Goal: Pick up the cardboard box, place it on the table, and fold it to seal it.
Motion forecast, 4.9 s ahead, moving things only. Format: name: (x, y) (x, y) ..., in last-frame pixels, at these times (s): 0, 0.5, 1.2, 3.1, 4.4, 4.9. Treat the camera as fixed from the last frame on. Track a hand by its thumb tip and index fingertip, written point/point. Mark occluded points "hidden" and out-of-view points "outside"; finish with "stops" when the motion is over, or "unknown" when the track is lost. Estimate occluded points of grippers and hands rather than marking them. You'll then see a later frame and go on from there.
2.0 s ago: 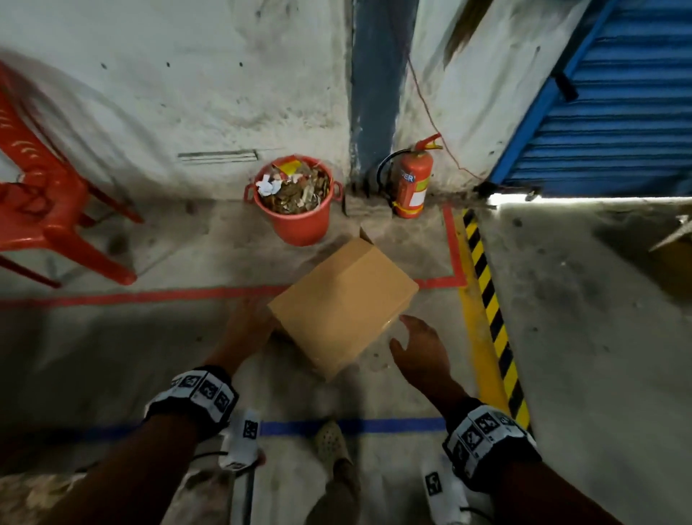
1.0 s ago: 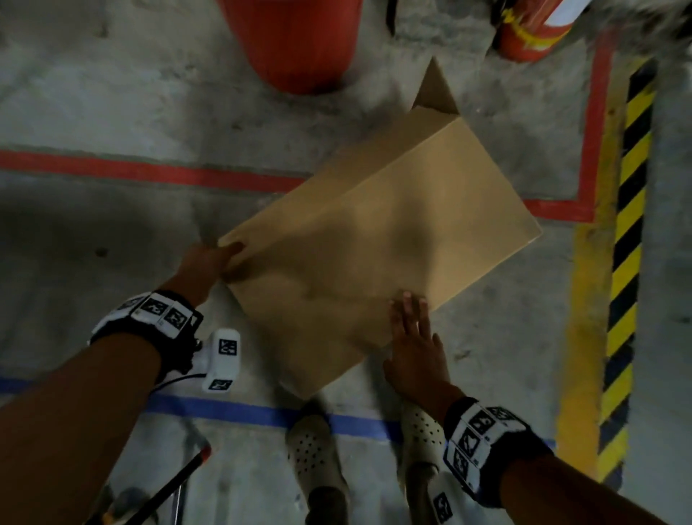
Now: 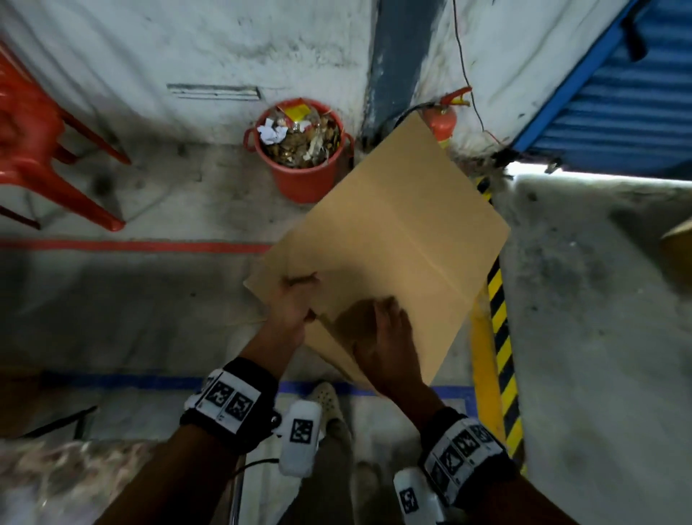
brown cardboard box: (384, 251) (387, 262) hidden hidden outside outside
left hand: (326, 277)/(322, 275) (194, 519)/(208, 484) unknown
right hand: (353, 340)/(380, 299) (303, 502)/(354, 425) unknown

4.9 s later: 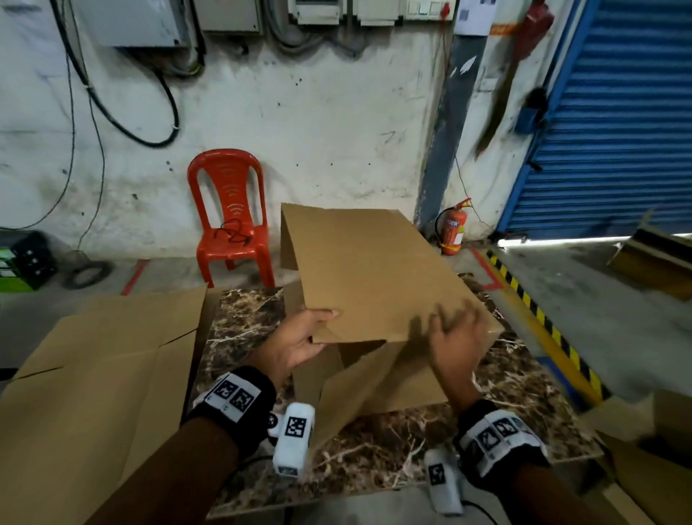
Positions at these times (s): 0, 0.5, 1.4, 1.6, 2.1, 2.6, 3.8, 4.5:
brown cardboard box: (378, 303) (393, 273) (336, 343) (320, 343) (290, 353) (267, 357) (332, 336) (328, 334)
clear tape strip: hidden hidden (309, 387) (309, 387) (309, 387) (309, 387) (271, 387) (320, 344)
left hand: (339, 317)/(341, 301) (381, 280)/(380, 273) (247, 446)/(244, 438) (231, 405)/(219, 412) (232, 392)/(239, 411) (180, 410)/(199, 438) (243, 386)/(248, 375) (330, 305)/(338, 293)
right hand: (433, 313)/(462, 306) (522, 322)/(495, 324) (365, 324)/(384, 297) (353, 359)/(364, 321) (318, 367)/(334, 329) (287, 372)/(308, 331) (341, 357)/(331, 344) (323, 372)/(326, 349)

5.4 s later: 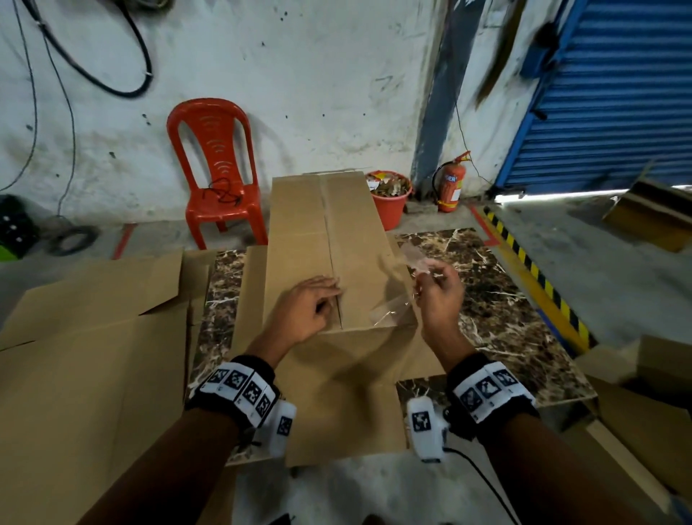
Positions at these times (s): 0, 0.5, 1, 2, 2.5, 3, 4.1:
brown cardboard box: (333, 294) (333, 294) (333, 294) (333, 294) (333, 294) (336, 290) (418, 270)
clear tape strip: (405, 281) (374, 334) (438, 329) (381, 298) (319, 295) (276, 264) hidden
left hand: (327, 306)/(342, 289) (330, 305)/(338, 294) (332, 305)/(337, 297) (369, 287)/(371, 275) (321, 291)/(328, 283) (278, 279)/(286, 278) (318, 209)/(317, 216)
right hand: (421, 276)/(422, 264) (372, 330)/(362, 329) (451, 324)/(445, 321) (391, 287)/(396, 292) (371, 298)/(360, 285) (366, 309)/(391, 292) (400, 306)/(408, 264)

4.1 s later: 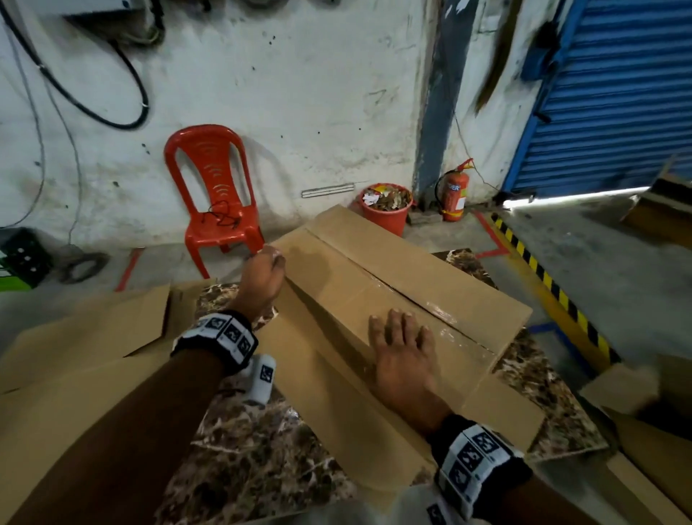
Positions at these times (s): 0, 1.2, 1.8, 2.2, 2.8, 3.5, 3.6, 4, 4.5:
brown cardboard box: (389, 319) (389, 324) (380, 313) (360, 306) (352, 314) (351, 313) (352, 314) (350, 314) (358, 310)
clear tape strip: hidden hidden hidden (245, 323) (265, 365) (250, 351) (245, 346) hidden hidden
clear tape strip: hidden (246, 347) (246, 347) (246, 347) (246, 347) (207, 350) (200, 349) (197, 331) (289, 335)
left hand: (281, 256)/(282, 262) (253, 336)/(258, 352) (262, 279)/(270, 280) (262, 321)/(266, 316) (286, 359)/(276, 351) (261, 346)/(262, 341) (258, 341)/(262, 336) (286, 310)/(290, 305) (324, 329)/(330, 308)
right hand: (369, 362)/(378, 313) (353, 345)/(366, 319) (325, 357)/(331, 332) (372, 316)/(377, 295) (326, 325)/(333, 313) (325, 324)/(331, 316) (326, 325)/(327, 316) (312, 330)/(312, 317) (352, 310)/(345, 325)

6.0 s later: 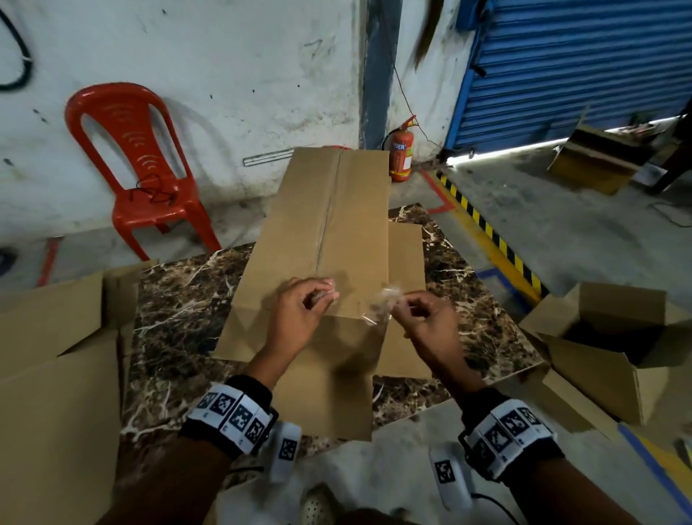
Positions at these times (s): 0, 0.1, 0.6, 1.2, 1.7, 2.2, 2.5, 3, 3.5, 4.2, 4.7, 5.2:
brown cardboard box: (321, 271) (322, 272) (328, 273) (328, 273) (328, 273) (322, 265) (322, 263) (321, 270) (325, 266) (332, 261) (336, 260) (336, 266)
clear tape strip: hidden hidden (338, 294) (354, 294) (353, 252) (346, 276) (346, 284) stops
clear tape strip: (385, 303) (377, 303) (411, 302) (423, 282) hidden hidden hidden hidden hidden hidden hidden hidden
left hand: (334, 296)/(333, 286) (340, 298)/(339, 290) (330, 298)/(334, 279) (347, 301)/(345, 278) (314, 262)/(317, 248) (284, 295)/(291, 286) (269, 329)/(263, 313) (329, 336)/(299, 319) (320, 325)/(315, 318) (317, 302)/(312, 298) (311, 286)/(300, 279) (300, 352)/(300, 331)
right hand: (391, 303)/(395, 306) (371, 312)/(382, 296) (408, 309)/(417, 305) (424, 288)/(419, 285) (345, 260)/(359, 249) (339, 284)/(339, 259) (335, 288)/(336, 277) (340, 293)/(334, 274) stops

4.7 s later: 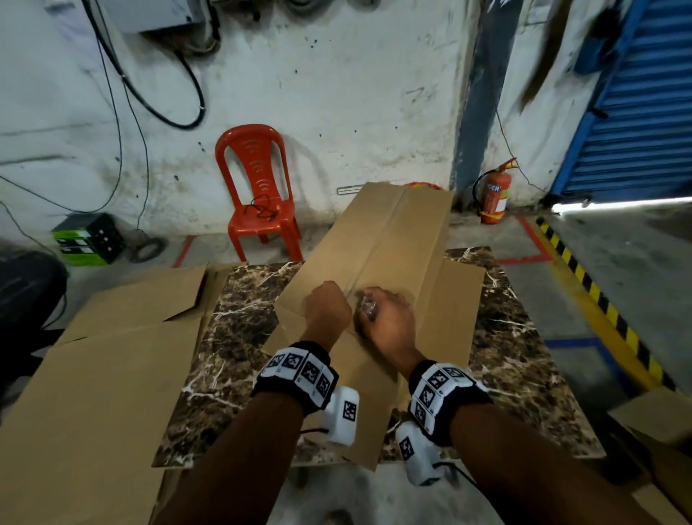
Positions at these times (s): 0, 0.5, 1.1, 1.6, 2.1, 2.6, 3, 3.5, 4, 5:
brown cardboard box: (368, 284) (366, 289) (355, 291) stops
left hand: (337, 302)/(331, 295) (313, 357)/(318, 338) (340, 346)/(328, 334) (339, 340)/(330, 333) (341, 339)/(327, 333) (345, 340)/(342, 338) (352, 343)/(339, 345) (340, 339)/(333, 347) (342, 337)/(335, 347) (328, 336)/(331, 340)

